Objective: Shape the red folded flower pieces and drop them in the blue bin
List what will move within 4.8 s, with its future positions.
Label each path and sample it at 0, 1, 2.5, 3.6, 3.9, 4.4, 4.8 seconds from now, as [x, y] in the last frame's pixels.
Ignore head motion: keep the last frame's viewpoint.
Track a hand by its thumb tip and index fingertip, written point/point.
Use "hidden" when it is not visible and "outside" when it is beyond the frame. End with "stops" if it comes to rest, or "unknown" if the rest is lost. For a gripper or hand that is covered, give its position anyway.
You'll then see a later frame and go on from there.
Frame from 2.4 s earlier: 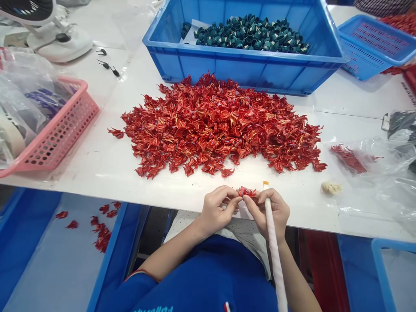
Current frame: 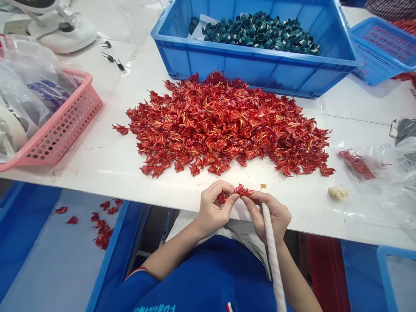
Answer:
white wrapped brush: [273, 253] [292, 196] [287, 265] [323, 261] [315, 265] [312, 266] [309, 261]
red folded flower piece: [243, 191] [233, 196] hidden hidden hidden hidden hidden
red folded flower piece: hidden [287, 170] [252, 195] [248, 194] stops
left hand: [238, 193]/[235, 199] [233, 192]/[223, 193] [252, 198]/[243, 202] [249, 197]/[241, 203] [248, 197]/[241, 201] [250, 198]/[242, 204] [251, 198]/[242, 204]
right hand: [242, 197]/[243, 196] [282, 175]/[298, 183] [249, 202]/[252, 199] [286, 199]/[267, 191] [262, 208]/[270, 212] [249, 206]/[257, 219] [251, 204]/[257, 216]

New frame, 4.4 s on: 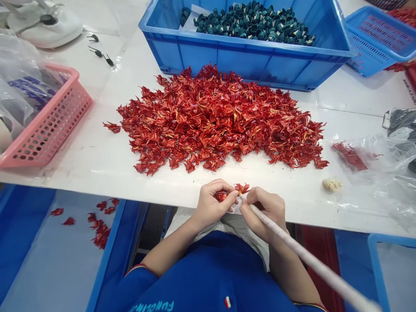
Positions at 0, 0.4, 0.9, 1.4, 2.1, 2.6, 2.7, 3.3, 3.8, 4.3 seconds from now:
white wrapped brush: [304, 255] [301, 250] [312, 252] [301, 253] [315, 259] [296, 257] [288, 253] [275, 213] [251, 169] [278, 213]
red folded flower piece: [242, 188] [242, 188] [242, 188] [242, 188] [242, 188] [243, 189] [243, 188] [232, 185] [220, 176] hidden
red folded flower piece: hidden hidden hidden hidden hidden hidden hidden hidden [242, 153] [249, 172]
left hand: [245, 193]/[238, 198] [245, 192]/[237, 199] [244, 192]/[237, 198] [244, 191]/[236, 196] [241, 188]/[235, 196] [243, 191]/[236, 198] [243, 192]/[236, 197] [231, 184]/[225, 189] [219, 179]/[221, 168] [230, 182]/[228, 182]
right hand: [244, 200]/[251, 212] [246, 198]/[252, 210] [244, 198]/[251, 210] [247, 199]/[253, 210] [251, 206]/[257, 220] [245, 200]/[249, 215] [246, 200]/[250, 214] [268, 179]/[268, 183] [243, 154]/[250, 160] [248, 178]/[268, 179]

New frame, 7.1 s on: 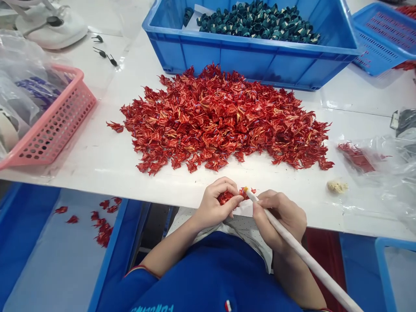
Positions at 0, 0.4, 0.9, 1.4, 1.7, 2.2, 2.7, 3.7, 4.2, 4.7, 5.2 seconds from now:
white wrapped brush: [300, 250] [320, 258] [304, 267] [305, 276] [330, 285] [323, 232] [319, 203] [319, 192] [316, 193] [312, 194] [312, 194]
red folded flower piece: hidden hidden hidden hidden hidden hidden hidden hidden [251, 133] [283, 197] [261, 191]
left hand: [245, 196]/[240, 201] [244, 196]/[239, 201] [246, 196]/[240, 200] [246, 198]/[239, 202] [242, 202]/[233, 200] [65, 232]/[67, 238] [95, 190]/[104, 193] [229, 114]/[238, 114] [244, 135]/[246, 132] [278, 193]/[275, 191] [253, 190]/[253, 185]
right hand: [254, 205]/[260, 217] [255, 211]/[264, 224] [253, 207]/[258, 218] [249, 216]/[256, 231] [268, 211]/[272, 214] unknown

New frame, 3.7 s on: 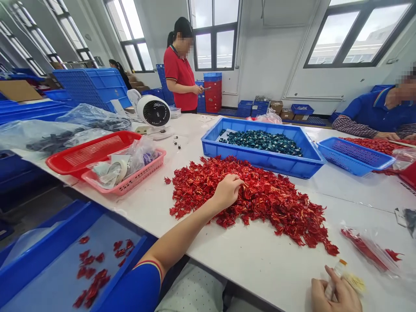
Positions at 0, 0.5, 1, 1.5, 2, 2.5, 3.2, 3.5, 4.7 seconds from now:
white wrapped brush: [333, 283] [320, 275] [306, 266] stops
red folded flower piece: hidden [246, 200] [279, 257] [258, 249] [257, 258] [261, 272] [257, 261] [254, 259] outside
left hand: [239, 186]/[245, 186] [247, 200]/[248, 198] [272, 252]/[271, 252] [252, 246]/[254, 244] [253, 246]/[252, 246] [259, 257]/[251, 261] [257, 251]/[248, 254] [257, 252]/[248, 257] [259, 253]/[247, 257]

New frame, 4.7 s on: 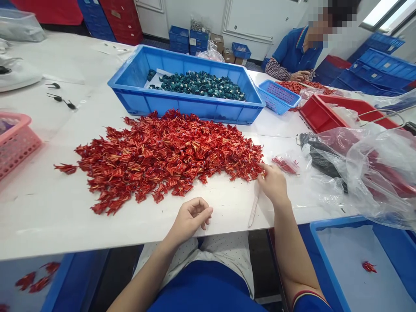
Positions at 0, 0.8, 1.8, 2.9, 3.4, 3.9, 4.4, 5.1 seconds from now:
white wrapped brush: [255, 203] [255, 203] [255, 203] [255, 203] [255, 203] [258, 203] [271, 219] [265, 247]
red folded flower piece: [261, 171] [227, 200] [216, 208] [217, 206] [221, 208] [214, 203] stops
left hand: [218, 209]/[208, 215] [218, 210]/[217, 199] [216, 215]/[216, 206] [215, 208]/[213, 211] [216, 211]/[217, 213] [214, 206]/[210, 211] [211, 203]/[207, 208] [214, 206]/[212, 211]
right hand: [261, 173]/[257, 165] [227, 203]/[231, 202] [219, 212]/[216, 206] [218, 215]/[220, 209] [221, 214]/[232, 211] [258, 193]/[263, 188] [255, 212]/[249, 210] [222, 207]/[225, 222]

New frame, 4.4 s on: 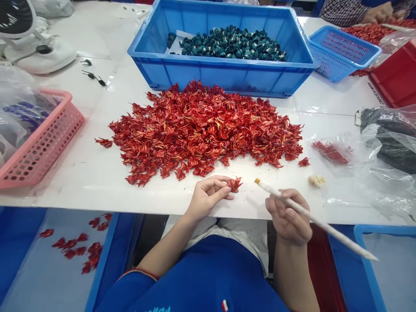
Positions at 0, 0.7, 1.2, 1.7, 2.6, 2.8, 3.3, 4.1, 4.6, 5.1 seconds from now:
white wrapped brush: [313, 219] [301, 249] [289, 249] [287, 243] [290, 252] [295, 247] [315, 230] [296, 152] [243, 226] [287, 195]
red folded flower piece: [234, 185] [236, 186] [235, 185] [234, 186] [235, 187] [234, 187] [231, 186] [216, 191] [213, 194] hidden
red folded flower piece: hidden hidden hidden hidden hidden hidden hidden [277, 162] [239, 187] [234, 188]
left hand: [234, 189]/[229, 192] [237, 191]/[233, 195] [237, 190]/[232, 197] [237, 190]/[232, 197] [238, 190]/[231, 194] [238, 190]/[230, 193] [232, 186]/[224, 192] [229, 186]/[224, 190] [237, 189]/[234, 187] [232, 189]/[233, 184]
right hand: [288, 206]/[280, 202] [246, 194]/[248, 209] [244, 194]/[247, 208] [242, 194]/[245, 210] [243, 195]/[247, 211] [242, 198]/[248, 216] [285, 186]/[267, 185] [274, 161]/[276, 164] [245, 191]/[236, 186] [245, 191]/[243, 189]

